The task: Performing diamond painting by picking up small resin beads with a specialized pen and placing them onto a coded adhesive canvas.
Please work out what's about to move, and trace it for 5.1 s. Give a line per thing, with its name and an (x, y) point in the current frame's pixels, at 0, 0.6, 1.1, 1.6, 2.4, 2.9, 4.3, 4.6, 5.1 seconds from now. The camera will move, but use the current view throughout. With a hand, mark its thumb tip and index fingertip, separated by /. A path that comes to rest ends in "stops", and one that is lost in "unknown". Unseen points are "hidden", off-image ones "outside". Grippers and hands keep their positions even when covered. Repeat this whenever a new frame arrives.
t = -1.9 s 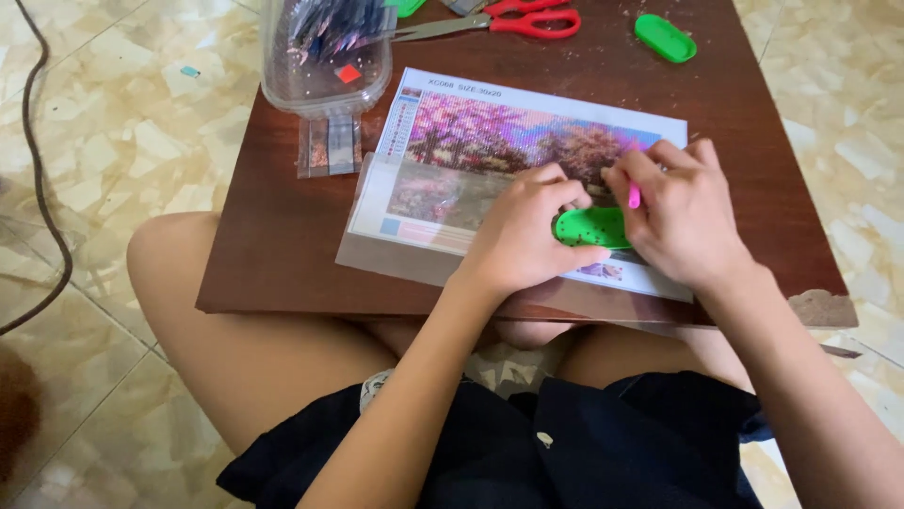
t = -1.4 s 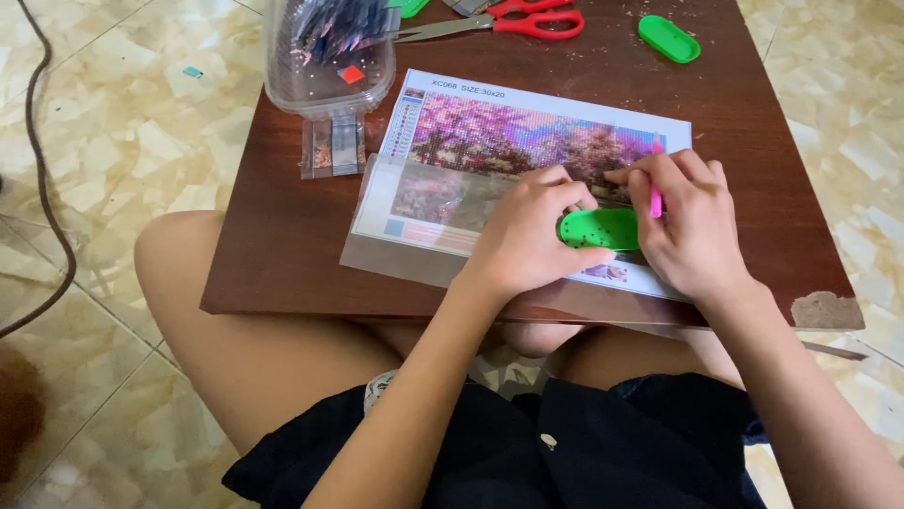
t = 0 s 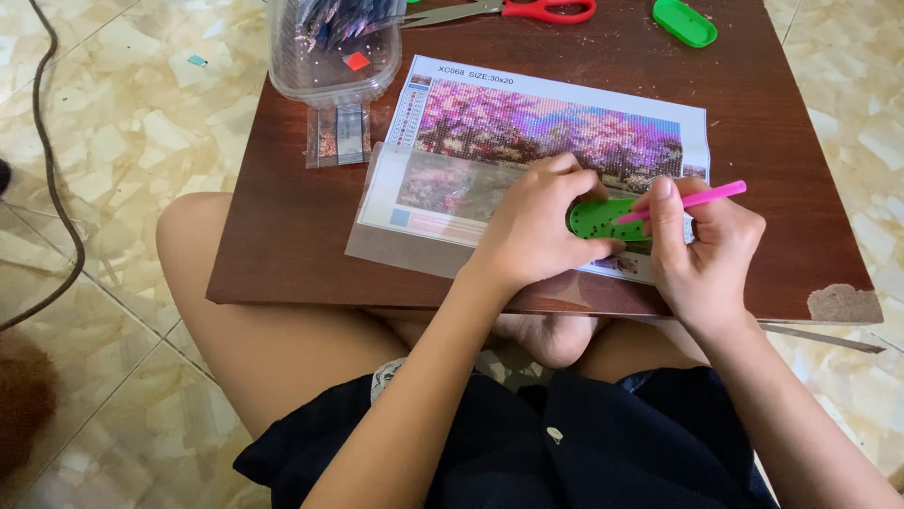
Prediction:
pink diamond painting pen: (682, 202) (734, 139) (690, 141) (678, 145) (675, 205) (673, 205) (727, 142) (686, 170) (664, 183)
right hand: (662, 183)/(637, 214) (730, 106)/(686, 143) (681, 113)/(650, 159) (662, 128)/(651, 161) (653, 186)/(631, 217) (652, 187)/(630, 217) (722, 111)/(678, 153) (661, 154)/(641, 159) (639, 164)/(640, 174)

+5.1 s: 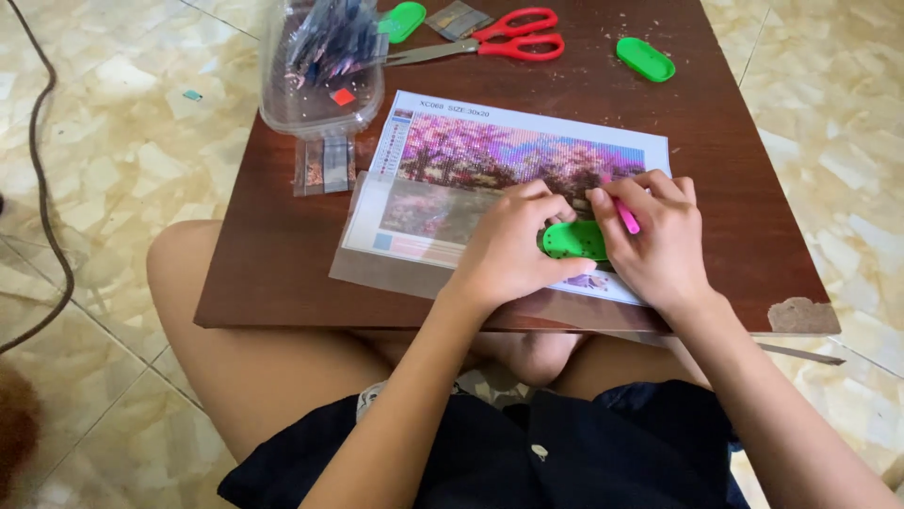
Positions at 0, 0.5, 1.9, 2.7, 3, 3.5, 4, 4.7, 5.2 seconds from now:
right hand: (597, 191)/(599, 200) (602, 193)/(599, 200) (597, 199)/(596, 201) (583, 207)/(585, 203) (579, 208)/(582, 201) (579, 208)/(582, 203) (583, 203)/(588, 201) stops

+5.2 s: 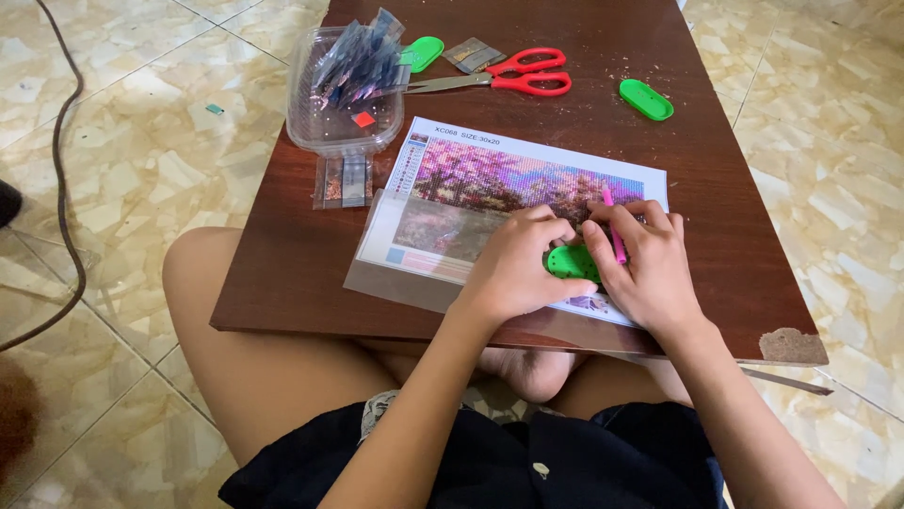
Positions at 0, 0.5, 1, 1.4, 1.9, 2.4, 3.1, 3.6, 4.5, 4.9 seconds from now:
pink diamond painting pen: (614, 226) (614, 225) (615, 225) (613, 224) (639, 221) (682, 239) (650, 255) (680, 247) (671, 200) (665, 200)
right hand: (589, 227)/(590, 226) (589, 225)/(591, 224) (588, 226)/(589, 225) (587, 227)/(589, 225) (613, 219)/(614, 204) (678, 222)/(645, 223) (635, 242)/(634, 257) (672, 227)/(655, 242) (659, 179)/(646, 201) (654, 179)/(643, 203)

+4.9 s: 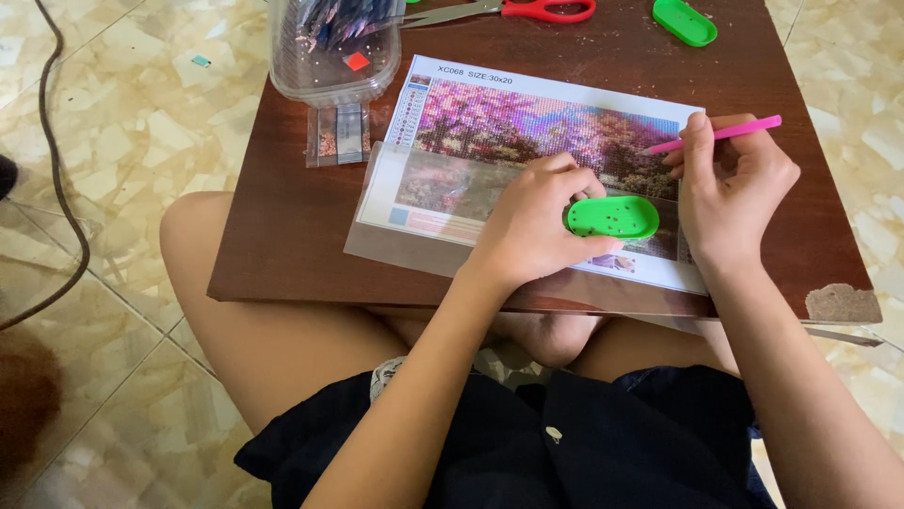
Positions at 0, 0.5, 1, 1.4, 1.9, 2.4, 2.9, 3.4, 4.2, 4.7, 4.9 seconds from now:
pink diamond painting pen: (712, 136) (700, 137) (785, 174) (723, 198) (704, 208) (706, 197) (669, 209) (730, 166) (713, 129) (754, 139) (688, 194)
right hand: (700, 109)/(683, 141) (683, 119)/(679, 150) (788, 141)/(746, 169) (711, 174)/(693, 205) (689, 188)/(675, 214) (690, 175)/(676, 198) (650, 191)/(648, 214) (719, 137)/(698, 163) (696, 105)/(683, 136) (750, 105)/(718, 137) (671, 173)/(653, 200)

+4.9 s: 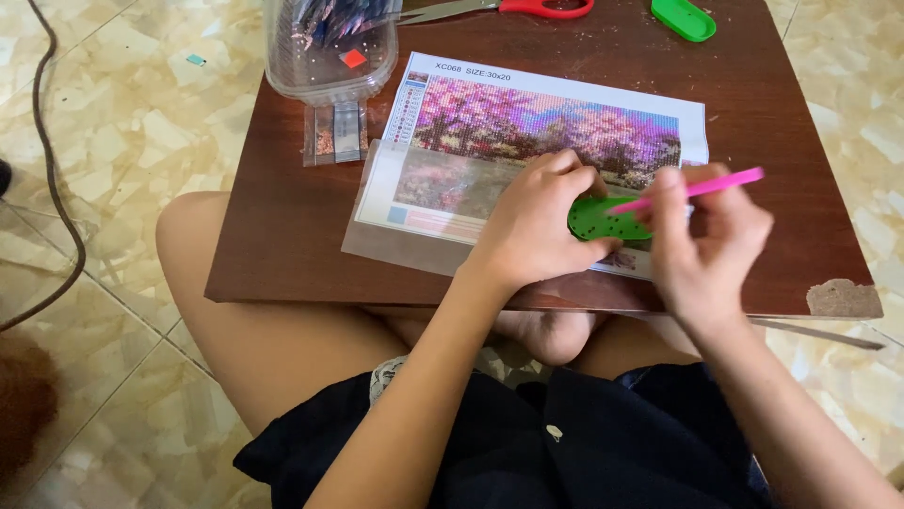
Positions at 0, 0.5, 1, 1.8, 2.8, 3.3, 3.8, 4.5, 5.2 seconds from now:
pink diamond painting pen: (686, 191) (645, 199) (721, 154) (714, 128) (759, 157) (669, 213) (679, 208) (695, 207) (711, 126)
right hand: (670, 169)/(651, 197) (622, 186)/(617, 203) (713, 127)/(690, 151) (695, 104)/(688, 137) (752, 127)/(728, 155) (650, 198)/(644, 217) (661, 193)/(652, 208) (675, 188)/(663, 209) (695, 102)/(684, 133)

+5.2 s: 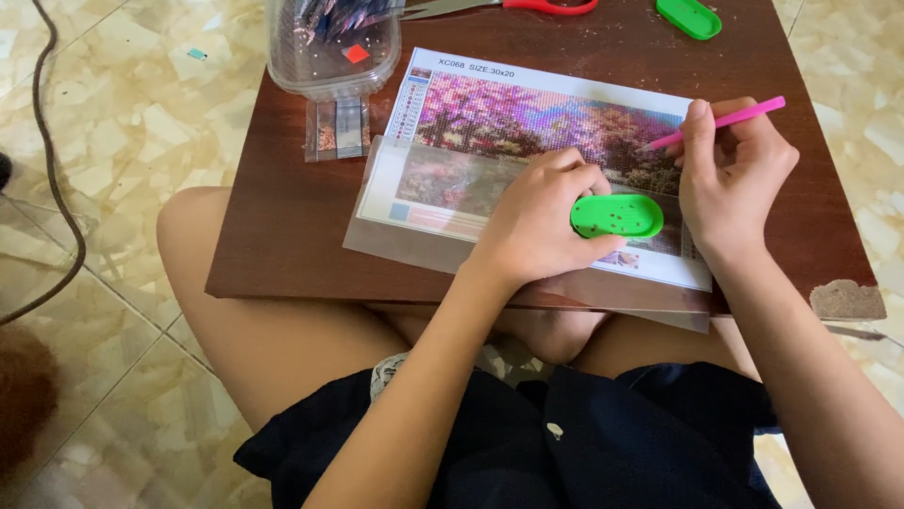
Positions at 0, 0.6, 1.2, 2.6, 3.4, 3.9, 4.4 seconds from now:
pink diamond painting pen: (715, 123) (713, 125) (719, 177) (724, 191) (654, 190) (674, 194) (731, 133)
left hand: (618, 241)/(599, 205) (618, 241)/(598, 205) (619, 242)/(599, 203) (616, 241)/(599, 177) (601, 237)/(594, 178) (608, 243)/(595, 178) (613, 240)/(599, 204)
right hand: (699, 98)/(688, 130) (694, 102)/(688, 130) (707, 154)/(696, 192) (691, 179)/(666, 155) (632, 175)/(625, 195) (651, 175)/(634, 193) (720, 104)/(691, 153)

